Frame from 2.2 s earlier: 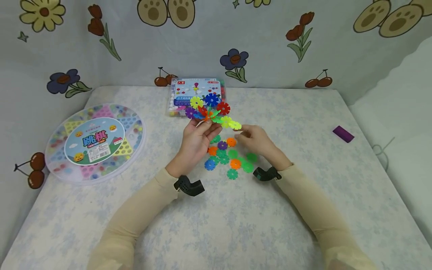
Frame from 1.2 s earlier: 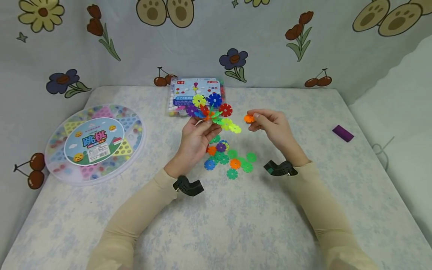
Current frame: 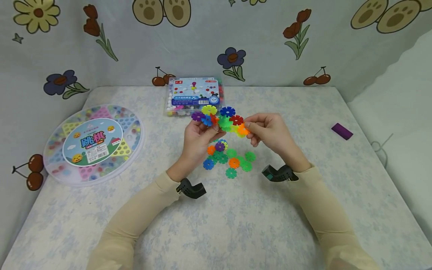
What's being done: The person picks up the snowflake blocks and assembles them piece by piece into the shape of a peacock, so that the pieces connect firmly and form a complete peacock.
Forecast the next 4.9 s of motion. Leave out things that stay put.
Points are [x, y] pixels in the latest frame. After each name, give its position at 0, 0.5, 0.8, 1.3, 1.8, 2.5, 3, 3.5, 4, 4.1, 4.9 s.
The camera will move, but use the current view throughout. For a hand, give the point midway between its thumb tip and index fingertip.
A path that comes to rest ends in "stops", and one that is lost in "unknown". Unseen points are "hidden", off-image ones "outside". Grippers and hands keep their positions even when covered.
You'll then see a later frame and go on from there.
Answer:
multicolored snowflake block assembly: [219, 121] [216, 121] [217, 123] [210, 115] [211, 115] [210, 114] [215, 118] [218, 121] [221, 123] [221, 123] [217, 119]
orange snowflake block: [243, 130] [241, 132] [239, 134] [233, 122] [234, 124] [231, 123] [236, 128] [238, 131] [238, 135] [239, 135] [236, 129]
orange snowflake block: [234, 163] [234, 163] [234, 163] [234, 163] [234, 162] [238, 139] [251, 118] [246, 122] [244, 126] [245, 127] [242, 119]
left hand: [219, 121] [218, 123] [219, 125] [210, 117] [210, 118] [208, 118] [213, 120] [216, 122] [218, 125] [219, 125] [215, 123]
right hand: [247, 125] [245, 126] [243, 128] [242, 133] [235, 154] [240, 144] [253, 114] [249, 119] [247, 123] [247, 123] [251, 113]

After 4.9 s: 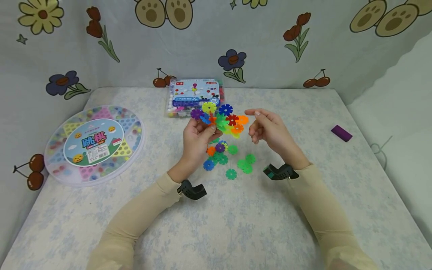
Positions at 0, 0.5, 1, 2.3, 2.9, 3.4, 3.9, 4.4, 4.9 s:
multicolored snowflake block assembly: [218, 120] [216, 118] [215, 117] [225, 125] [227, 126] [229, 126] [228, 127] [227, 126] [211, 115]
orange snowflake block: [237, 130] [236, 127] [235, 128] [239, 138] [239, 138] [240, 138] [240, 137] [240, 137] [232, 120]
orange snowflake block: [242, 120] [240, 117] [239, 116] [247, 129] [248, 132] [247, 133] [243, 125] [238, 117] [233, 109]
light green snowflake block: [232, 150] [232, 150] [235, 150] [255, 118] [251, 123] [250, 126] [248, 127] [247, 125] [228, 104]
left hand: [215, 124] [213, 120] [211, 121] [220, 128] [221, 129] [221, 130] [221, 130] [221, 130] [209, 122]
right hand: [251, 114] [238, 146] [238, 151] [258, 116] [253, 121] [251, 124] [249, 123] [250, 119] [244, 147]

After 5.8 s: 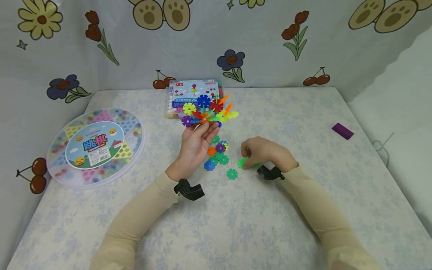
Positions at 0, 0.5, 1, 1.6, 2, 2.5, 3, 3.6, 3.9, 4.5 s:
multicolored snowflake block assembly: [208, 114] [210, 114] [213, 115] [220, 119] [224, 122] [225, 125] [225, 126] [224, 122] [215, 117] [214, 116]
orange snowflake block: [227, 110] [231, 111] [233, 114] [242, 124] [244, 131] [245, 133] [244, 133] [244, 132] [238, 124] [236, 125]
orange snowflake block: [223, 100] [227, 100] [231, 103] [243, 113] [248, 118] [249, 118] [248, 117] [250, 117] [237, 109] [237, 110]
light green snowflake block: [222, 99] [223, 99] [225, 99] [237, 106] [242, 111] [242, 113] [241, 113] [244, 112] [231, 103] [231, 103]
light green snowflake block: [246, 161] [247, 158] [254, 122] [253, 119] [250, 125] [249, 126] [247, 126] [248, 125] [239, 116] [237, 117]
left hand: [208, 121] [210, 121] [212, 123] [218, 126] [220, 129] [223, 131] [223, 131] [221, 129] [214, 124] [210, 123]
right hand: [248, 163] [251, 161] [258, 122] [257, 116] [254, 120] [254, 122] [252, 122] [252, 119] [248, 135] [249, 166]

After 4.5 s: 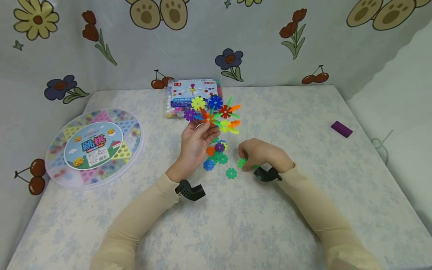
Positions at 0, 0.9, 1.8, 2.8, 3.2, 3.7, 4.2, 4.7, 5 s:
multicolored snowflake block assembly: [213, 116] [226, 127] [228, 128] [230, 131] [228, 128] [230, 132] [234, 136] stops
orange snowflake block: [234, 124] [238, 141] [236, 141] [236, 143] [235, 141] [236, 147] [240, 153] [245, 153] [246, 151]
orange snowflake block: [235, 109] [247, 131] [247, 134] [247, 139] [247, 135] [248, 140] [252, 145] [255, 144] [255, 142]
light green snowflake block: [229, 102] [246, 125] hidden hidden hidden hidden hidden hidden hidden
light green snowflake block: [242, 163] [251, 118] [249, 124] [248, 129] [247, 126] [249, 128] [251, 131] stops
left hand: [208, 122] [220, 129] [221, 131] [222, 132] [220, 130] [223, 132] [227, 136] [232, 144] [232, 141]
right hand: [248, 165] [258, 115] [255, 120] [252, 125] [254, 122] [249, 124] stops

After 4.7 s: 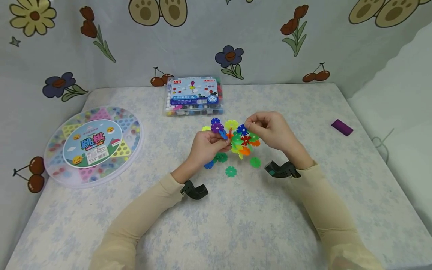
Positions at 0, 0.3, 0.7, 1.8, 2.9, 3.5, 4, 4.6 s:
multicolored snowflake block assembly: [236, 137] [235, 136] [222, 124] [224, 125] [230, 133] [227, 133] [226, 132] [214, 115]
orange snowflake block: [245, 151] [246, 150] [241, 133] [242, 138] [241, 152] [234, 153] [233, 152] [232, 131]
orange snowflake block: [255, 143] [255, 140] [245, 120] [246, 123] [251, 141] [244, 144] [243, 143] [237, 118]
light green snowflake block: hidden hidden hidden [242, 117] [250, 131] [245, 132] [244, 133] [235, 110]
light green snowflake block: hidden hidden hidden [244, 131] [245, 147] hidden hidden [235, 125]
light green snowflake block: [250, 132] [251, 131] [239, 112] [237, 114] [249, 129] [244, 130] [244, 131] [242, 124]
light green snowflake block: [255, 162] [255, 162] [255, 162] [255, 120] [250, 120] [246, 124] [245, 123] [230, 99]
left hand: [232, 142] [232, 140] [222, 129] [220, 129] [225, 135] [222, 133] [220, 131] [210, 121]
right hand: [249, 127] [250, 124] [260, 114] [258, 122] [256, 119] [251, 123] [248, 121] [226, 145]

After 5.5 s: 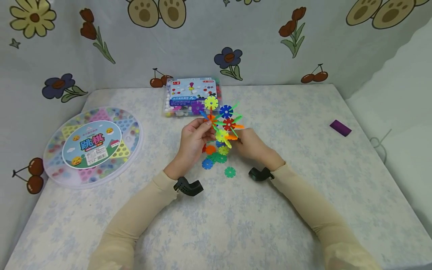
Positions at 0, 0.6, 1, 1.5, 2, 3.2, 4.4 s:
multicolored snowflake block assembly: [217, 121] [224, 134] [224, 136] [224, 137] [229, 138] [223, 126] [230, 136]
orange snowflake block: [232, 138] [226, 155] [226, 157] [228, 159] [230, 160] [233, 145] [231, 158]
orange snowflake block: [239, 127] [239, 147] [237, 151] [233, 154] [243, 156] [242, 135] [242, 153]
light green snowflake block: [238, 119] [242, 135] [241, 139] [244, 144] [246, 148] [242, 127] [247, 146]
light green snowflake block: [235, 133] [232, 152] [233, 154] [234, 156] [235, 158] [237, 140] [236, 156]
light green snowflake block: [237, 113] [245, 128] [246, 132] [243, 135] [247, 141] [242, 123] [247, 141]
light green snowflake block: [236, 105] hidden hidden hidden [251, 133] [244, 115] [252, 134]
purple snowflake block: [233, 131] [245, 120] [244, 126] [242, 129] [248, 127] [238, 109] [249, 127]
yellow snowflake block: [223, 150] hidden hidden hidden hidden [225, 151] [247, 118]
left hand: [213, 123] [217, 132] [217, 134] [217, 133] [224, 136] [217, 127] [225, 135]
right hand: [233, 139] [250, 119] [248, 125] [244, 128] [251, 122] [228, 149] [254, 118]

